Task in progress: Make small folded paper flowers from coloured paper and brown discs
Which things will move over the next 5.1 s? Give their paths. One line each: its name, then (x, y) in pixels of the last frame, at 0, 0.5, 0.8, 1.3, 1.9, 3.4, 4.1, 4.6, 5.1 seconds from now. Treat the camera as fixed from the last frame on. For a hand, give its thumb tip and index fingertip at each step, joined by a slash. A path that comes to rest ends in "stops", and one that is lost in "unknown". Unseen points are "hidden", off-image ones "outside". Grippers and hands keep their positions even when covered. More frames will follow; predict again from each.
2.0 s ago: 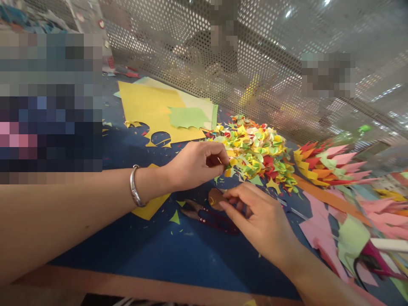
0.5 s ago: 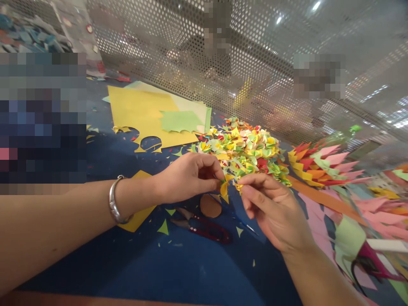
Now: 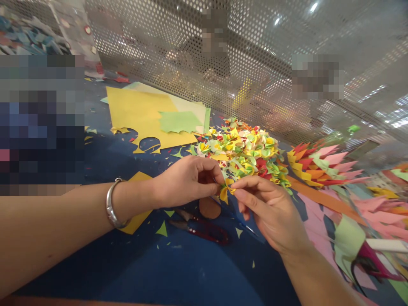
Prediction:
left hand: (218, 189)/(221, 188) (217, 191)/(220, 191) (221, 190)/(221, 187) (218, 191)/(220, 191) (213, 191)/(218, 194) (217, 180)/(227, 175) (229, 185)/(236, 184) (217, 184)/(222, 186) unknown
right hand: (235, 191)/(233, 189) (234, 190)/(232, 187) (236, 192)/(233, 183) (233, 191)/(232, 187) (232, 192)/(231, 187) (222, 231)/(213, 230) (215, 246)/(208, 243) (215, 246)/(208, 245) (222, 224)/(220, 227)

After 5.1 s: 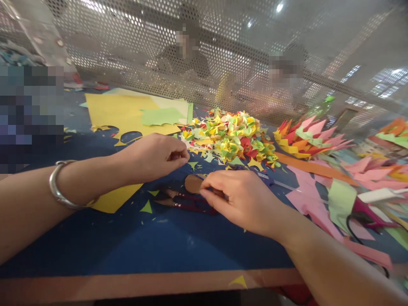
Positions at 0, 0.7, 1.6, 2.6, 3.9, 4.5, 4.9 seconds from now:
green paper sheet: (163, 116) (163, 116) (163, 116) (163, 116) (153, 113) (212, 113) (206, 113)
right hand: (204, 193)/(204, 198) (214, 180)/(212, 187) (216, 178)/(219, 190) (209, 182)/(215, 192) (210, 181)/(213, 187) (210, 154)/(213, 166) (211, 149)/(218, 161)

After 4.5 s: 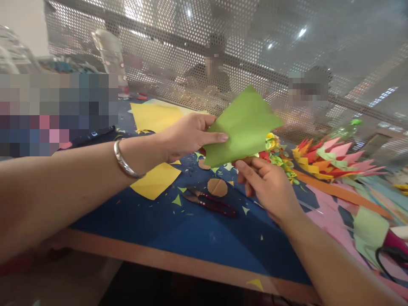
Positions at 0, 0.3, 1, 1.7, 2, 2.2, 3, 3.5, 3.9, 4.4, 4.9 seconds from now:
green paper sheet: (242, 128) (237, 127) (200, 105) (200, 111) (200, 112) (201, 115) (211, 122) (209, 123) (211, 110) (232, 111) (232, 116)
small brown disc: (204, 165) (204, 165) (203, 164) (205, 165) (206, 165) (213, 155) (214, 152) (213, 153) (213, 144) (218, 155) (218, 154)
left hand: (229, 137)/(232, 137) (228, 128)/(229, 130) (203, 116)/(208, 118) (204, 121)/(208, 123) (204, 121)/(208, 123) (206, 124)/(209, 126) (217, 150)/(222, 145) (216, 151)/(221, 146) (218, 142)/(219, 132) (222, 143)/(221, 151) (220, 140)/(223, 152)
right hand: (237, 162)/(237, 172) (239, 157)/(243, 168) (202, 168)/(210, 165) (205, 168)/(209, 162) (205, 170)/(209, 164) (210, 161)/(215, 151) (214, 160)/(215, 148) (213, 160)/(214, 148) (224, 143)/(230, 143) (222, 147)/(227, 155) (221, 148)/(221, 156)

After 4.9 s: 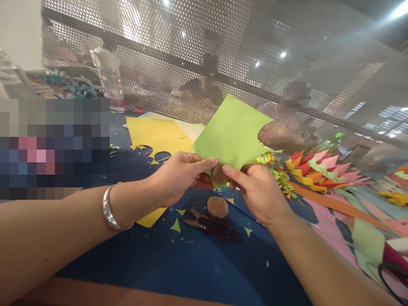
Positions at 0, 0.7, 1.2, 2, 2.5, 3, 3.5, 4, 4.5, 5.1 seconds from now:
green paper sheet: (232, 136) (234, 135) (237, 135) (212, 128) (213, 123) (213, 122) (208, 122) (202, 121) (210, 129) (210, 128)
small brown disc: (219, 174) (219, 177) (218, 178) (210, 164) (210, 161) (209, 159) (207, 157) (209, 156) (220, 166) (221, 166)
red-handled thread snips: (210, 224) (210, 224) (210, 224) (210, 224) (210, 224) (210, 224) (211, 220) (233, 178) stops
dark blue glue gun: (274, 208) (274, 208) (274, 208) (274, 208) (278, 194) (272, 179) stops
left hand: (222, 160)/(224, 172) (221, 161)/(223, 175) (228, 172)/(226, 173) (215, 160)/(214, 161) (217, 157)/(215, 159) (214, 156)/(213, 158) (212, 154)/(211, 156) (214, 153)/(212, 160) (224, 164)/(225, 168) (226, 164)/(226, 168)
right hand: (222, 167)/(222, 174) (219, 169)/(218, 166) (220, 167)/(225, 177) (291, 236)/(286, 232) (286, 212)/(285, 208) (255, 206)/(252, 204) (225, 229)/(222, 225) (236, 172)/(229, 185) (235, 171)/(235, 189) (237, 170)/(232, 188)

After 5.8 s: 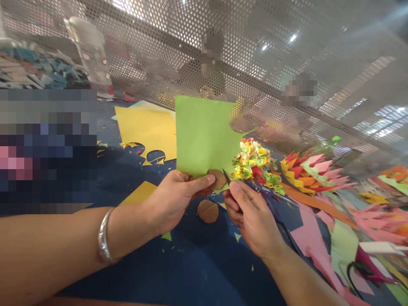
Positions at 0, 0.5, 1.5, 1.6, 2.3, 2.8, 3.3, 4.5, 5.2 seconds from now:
green paper sheet: (205, 137) (205, 137) (227, 141) (228, 140) (235, 148) (242, 152) (252, 154) (244, 157) (251, 166)
left hand: (220, 179)/(222, 183) (222, 178)/(223, 180) (229, 174)/(227, 174) (228, 176)/(226, 174) (221, 179)/(217, 157) (219, 180)/(217, 157) (219, 182)/(214, 160) (222, 176)/(214, 179) (224, 183)/(219, 186)

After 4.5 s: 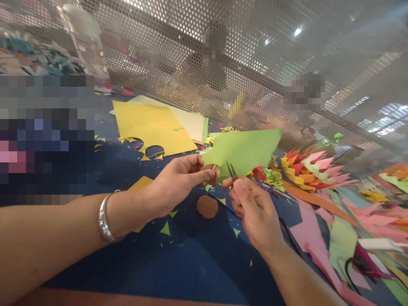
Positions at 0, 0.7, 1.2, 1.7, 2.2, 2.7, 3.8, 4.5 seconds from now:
green paper sheet: (244, 151) (251, 160) (248, 161) (246, 166) (241, 172) (242, 179) (238, 181) (237, 175)
small brown disc: (212, 173) (215, 179) (216, 180) (216, 180) (214, 182) (213, 183) (213, 185) (210, 186)
red-handled thread snips: (235, 178) (228, 181) (228, 182) (228, 184) (228, 187) (227, 189) (226, 190) (223, 190)
left hand: (221, 171)/(213, 174) (223, 178)/(218, 181) (223, 180)/(216, 184) (222, 181)/(218, 185) (221, 184)/(215, 187) (220, 187)/(217, 188) (218, 190)/(218, 189) (213, 192)/(217, 194)
right hand: (234, 180)/(225, 190) (232, 180)/(225, 200) (232, 181)/(227, 201) (231, 185)/(230, 204) (229, 186)/(234, 207) (229, 186)/(234, 207) (228, 188)/(233, 208) (226, 190)/(233, 208)

